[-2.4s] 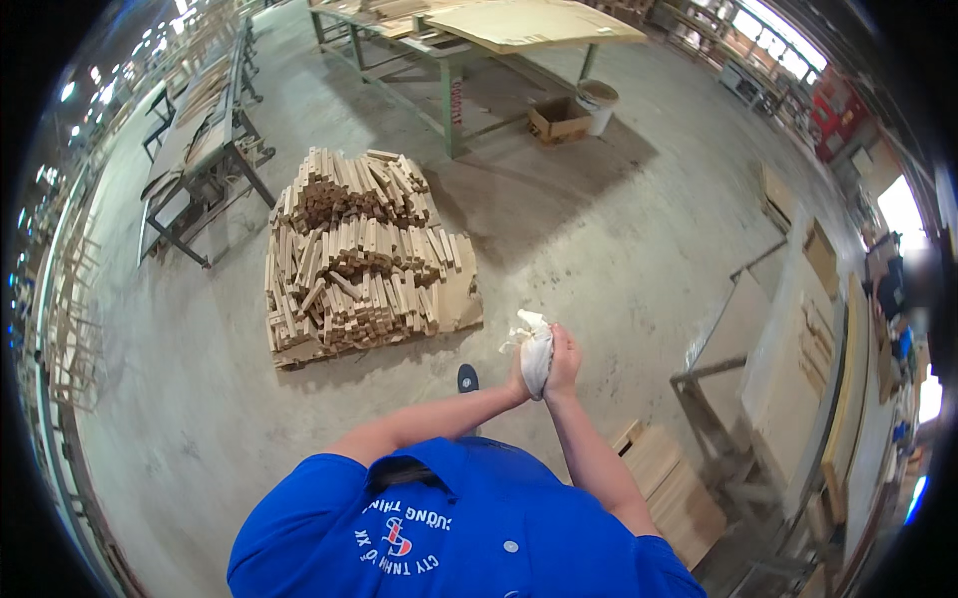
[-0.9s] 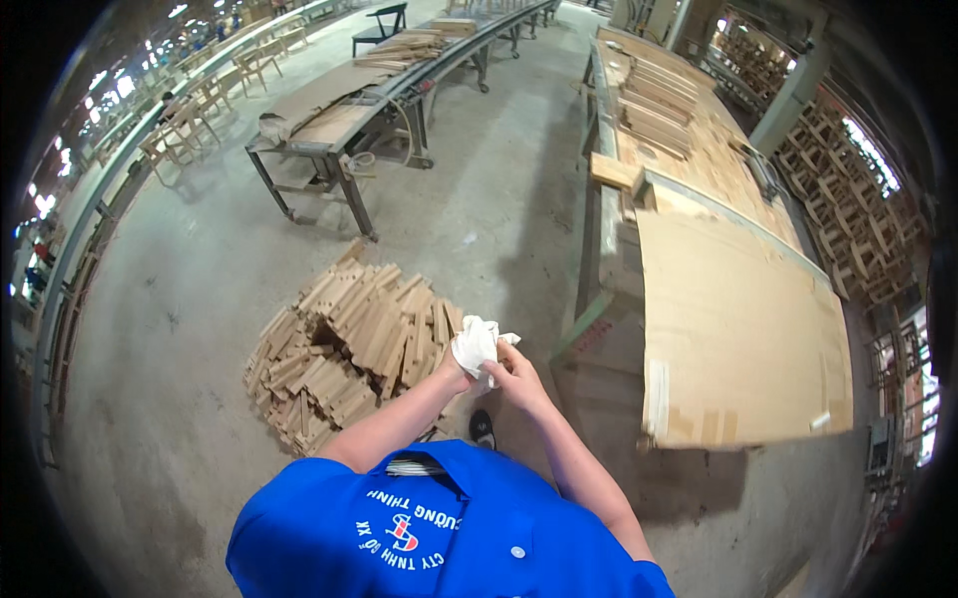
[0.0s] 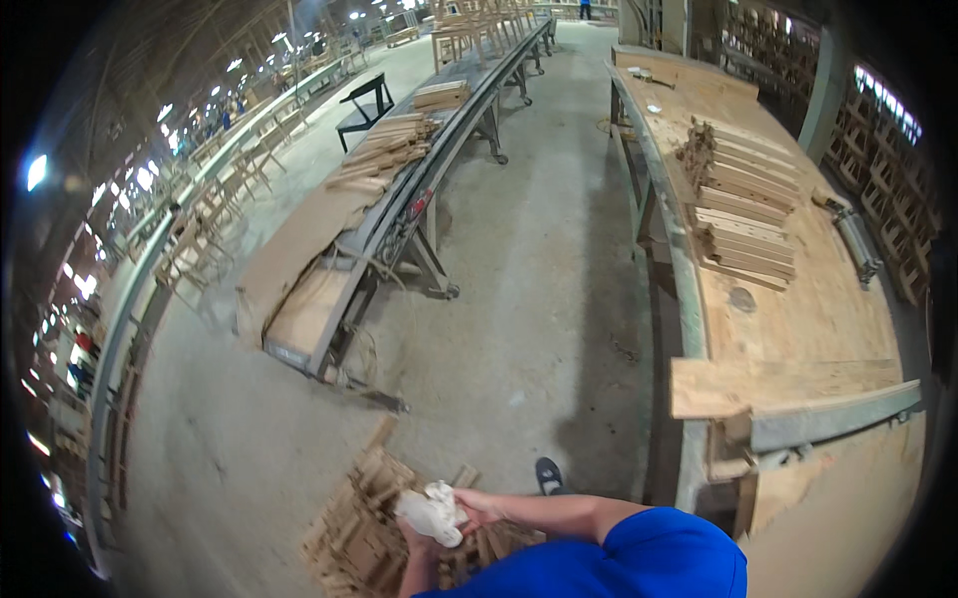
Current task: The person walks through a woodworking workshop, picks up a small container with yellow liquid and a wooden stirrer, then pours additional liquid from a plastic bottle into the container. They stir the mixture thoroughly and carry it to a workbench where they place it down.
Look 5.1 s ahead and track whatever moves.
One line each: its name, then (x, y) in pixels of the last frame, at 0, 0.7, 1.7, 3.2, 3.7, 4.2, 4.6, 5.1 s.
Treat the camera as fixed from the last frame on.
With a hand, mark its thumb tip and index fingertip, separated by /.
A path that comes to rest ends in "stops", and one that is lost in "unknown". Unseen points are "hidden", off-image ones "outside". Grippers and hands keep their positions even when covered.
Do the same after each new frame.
crumpled white rag: (433, 513) (453, 343) (616, 150) (678, 114) stops
glue cup with wooden paddle base: (636, 72) (636, 72) (636, 72) (636, 72) (636, 72) (656, 76) (634, 68) (586, 73)
thin wooden stirring stick: hidden hidden (650, 88) (650, 88) (654, 88) (655, 78) (623, 52) (567, 59)
left hand: (413, 495)/(419, 492) (461, 334)/(465, 330) (479, 184)/(472, 191) (605, 86)/(605, 91) (652, 77)/(653, 81) (660, 83)/(662, 86) (647, 79)/(647, 86) (606, 83)/(602, 92)
right hand: (442, 490)/(429, 510) (455, 352)/(460, 343) (619, 143)/(630, 146) (676, 102)/(681, 102) (651, 95)/(656, 96) (648, 84)/(652, 85) (623, 58)/(624, 61) (568, 65)/(569, 68)

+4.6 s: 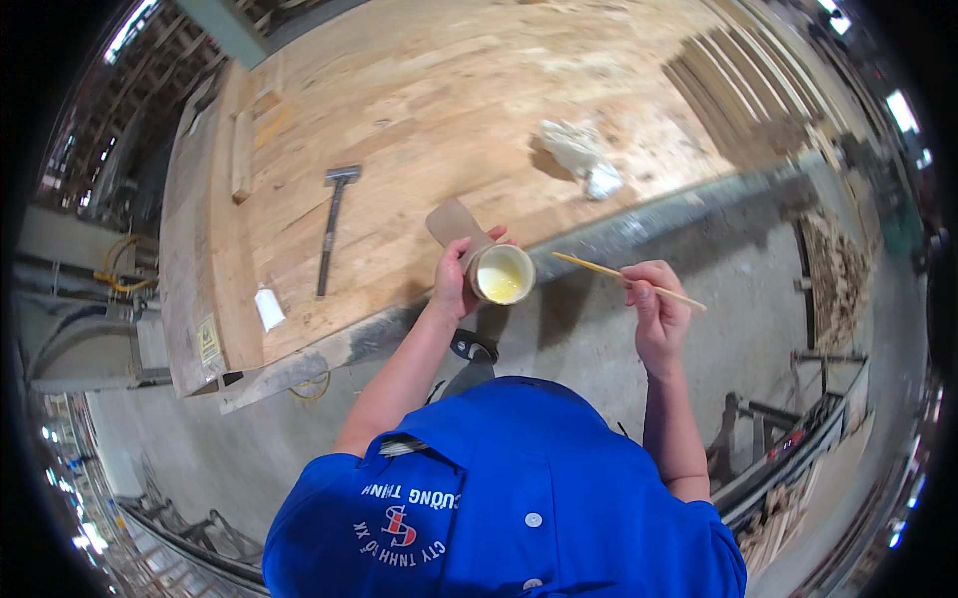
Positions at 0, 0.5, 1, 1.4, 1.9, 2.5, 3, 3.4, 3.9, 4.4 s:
glue cup with wooden paddle base: (495, 271) (715, 378) (789, 362) (827, 320) (858, 296) (869, 228) (873, 203) (881, 156) (878, 126) (878, 113)
thin wooden stirring stick: (627, 278) (753, 437) (815, 413) (844, 362) (872, 329) (885, 253) (894, 232) (887, 220) (885, 201) (875, 157)
left hand: (467, 234)/(505, 232) (703, 315)/(705, 321) (790, 315)/(783, 325) (826, 289)/(818, 298) (852, 272)/(847, 279) (862, 213)/(859, 220) (864, 189)/(860, 194) (865, 136)/(867, 141) (863, 112)/(864, 116) (864, 97)/(864, 105)
right hand: (636, 280)/(627, 276) (741, 428)/(734, 426) (808, 413)/(804, 410) (836, 362)/(835, 365) (866, 330)/(864, 332) (882, 264)/(881, 260) (893, 244)/(892, 240) (887, 229)/(884, 227) (884, 213)/(883, 211) (873, 165)/(871, 164)

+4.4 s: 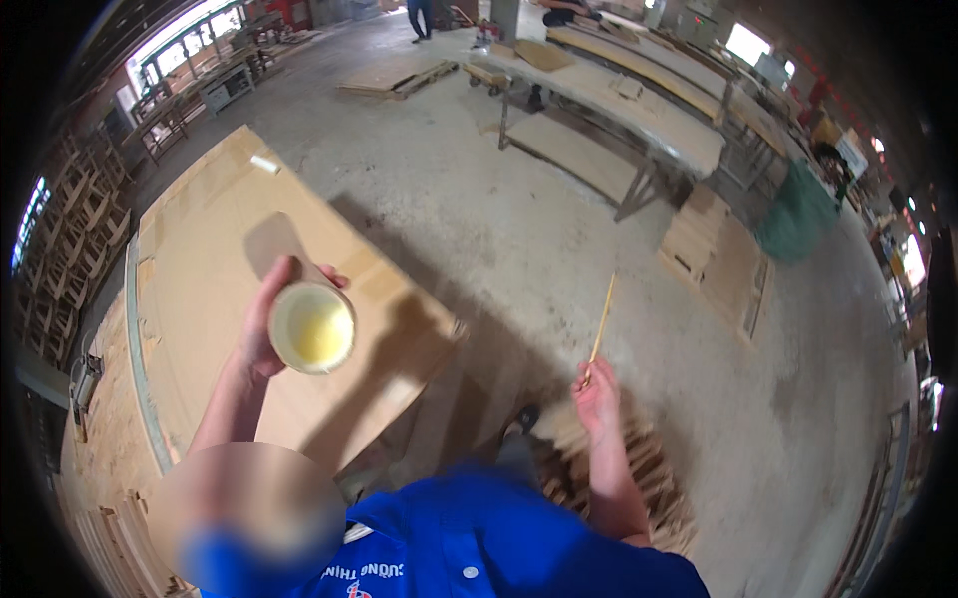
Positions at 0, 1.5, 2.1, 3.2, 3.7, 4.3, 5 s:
glue cup with wooden paddle base: (310, 321) (452, 127) (407, 70) (382, 33) (403, 20) (426, 10) (472, 6)
thin wooden stirring stick: (600, 329) (442, 112) hidden hidden hidden (433, 8) (480, 5)
left hand: (287, 255)/(333, 271) (438, 115)/(455, 120) (394, 66)/(410, 66) (375, 30)/(386, 32) (400, 16)/(408, 20) (425, 7)/(431, 10) (474, 3)/(478, 6)
right hand: (594, 363)/(593, 354) (600, 277)/(600, 282) (490, 94)/(491, 100) (428, 55)/(427, 62) (453, 66)/(448, 74) (477, 37)/(474, 43) (479, 45)/(472, 50)

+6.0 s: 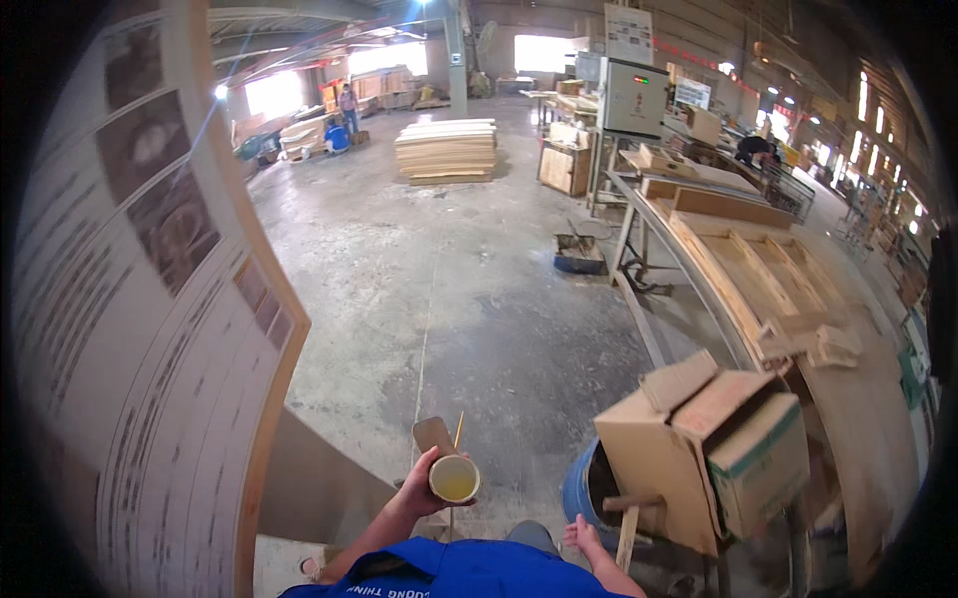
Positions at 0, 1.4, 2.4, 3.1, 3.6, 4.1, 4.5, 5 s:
glue cup with wooden paddle base: (452, 477) (457, 205) (490, 143) (500, 134) (519, 117) (517, 118) (530, 116) (549, 110)
thin wooden stirring stick: (458, 432) (456, 191) (488, 135) (496, 129) (517, 111) (524, 111) (528, 112) (549, 106)
left hand: (435, 449)/(468, 459) (450, 196)/(464, 199) (484, 138)/(494, 143) (496, 131)/(502, 133) (514, 113)/(520, 116) (513, 114)/(518, 117) (527, 112)/(531, 115) (547, 106)/(551, 110)
right hand: (576, 511)/(562, 527) (537, 279)/(537, 295) (544, 209)/(538, 220) (552, 159)/(553, 164) (552, 167)/(553, 171) (582, 131)/(585, 133) (592, 126)/(597, 127) (588, 129)/(595, 129)

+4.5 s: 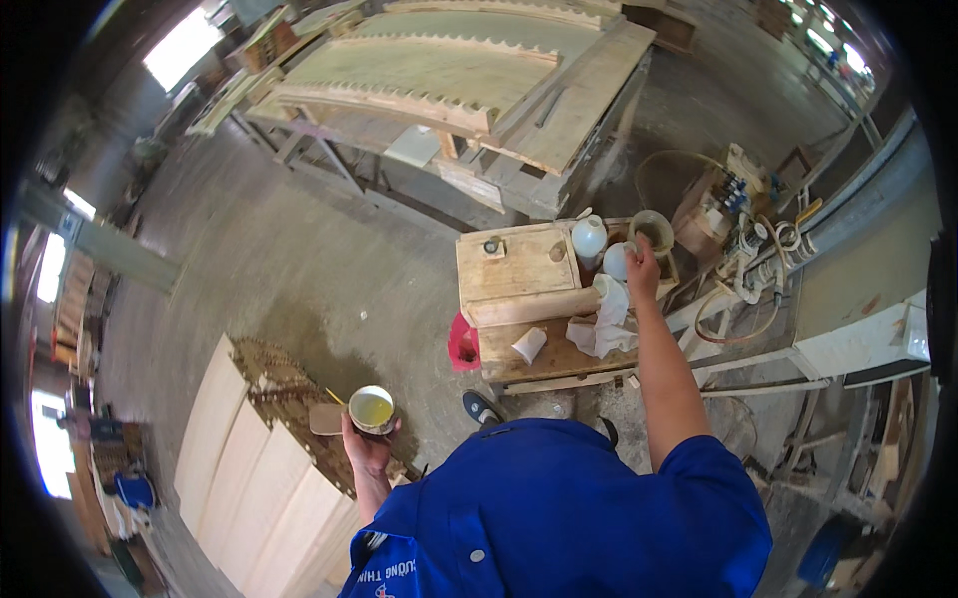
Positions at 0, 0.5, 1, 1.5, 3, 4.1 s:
glue cup with wooden paddle base: (370, 411) (387, 302) (449, 324) (470, 301) (462, 287) (463, 280)
thin wooden stirring stick: (338, 399) (363, 282) (431, 290) (446, 271) (425, 268) (427, 266)
translucent white plastic bottle: (618, 260) (618, 260) (619, 259) (686, 202) (499, 262) (501, 244)
left hand: (342, 414)/(365, 399) (361, 296)/(389, 290) (419, 310)/(449, 304) (444, 286)/(467, 282) (429, 273)/(452, 269) (427, 269)/(453, 266)
right hand: (627, 250)/(644, 238) (617, 274)/(649, 260) (603, 277)/(635, 250) (691, 225)/(726, 200) (577, 261)/(532, 215) (576, 244)/(534, 194)

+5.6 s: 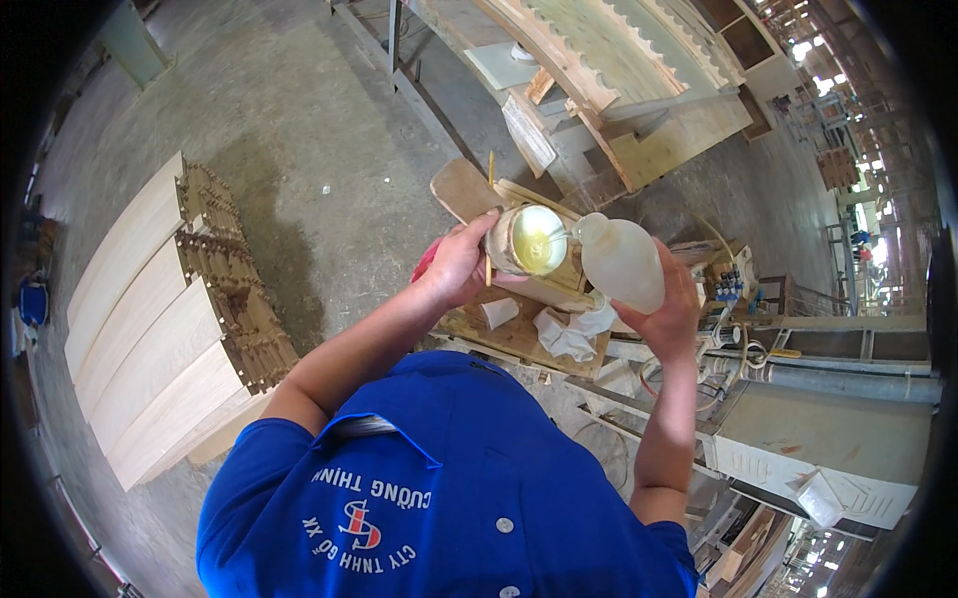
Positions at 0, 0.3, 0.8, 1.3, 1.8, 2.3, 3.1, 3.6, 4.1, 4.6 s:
glue cup with wooden paddle base: (527, 239) (521, 233) (511, 222) (507, 224) (513, 226) (545, 237) (476, 282) (489, 296) (503, 278) (460, 254)
thin wooden stirring stick: (489, 209) (480, 201) (450, 136) (443, 134) (451, 137) (498, 165) (459, 251) (472, 268) (489, 249) (444, 224)
translucent white plastic bottle: (621, 262) (601, 266) (576, 278) (564, 286) (565, 295) (615, 321) (628, 277) (620, 288) stops
left hand: (491, 210)/(518, 220) (486, 206)/(511, 212) (481, 202)/(501, 198) (478, 205)/(496, 203) (483, 208)/(500, 207) (513, 211)/(535, 214) (448, 266)/(476, 259) (464, 282)/(489, 274) (478, 258)/(504, 257) (433, 233)/(462, 232)
right hand: (622, 301)/(656, 242) (590, 312)/(631, 252) (581, 318)/(611, 263) (572, 329)/(597, 269) (575, 337)/(597, 280) (597, 363)/(621, 311) (612, 288)/(644, 274) (586, 319)/(593, 318) (586, 348)/(594, 341) (593, 330)/(591, 335)

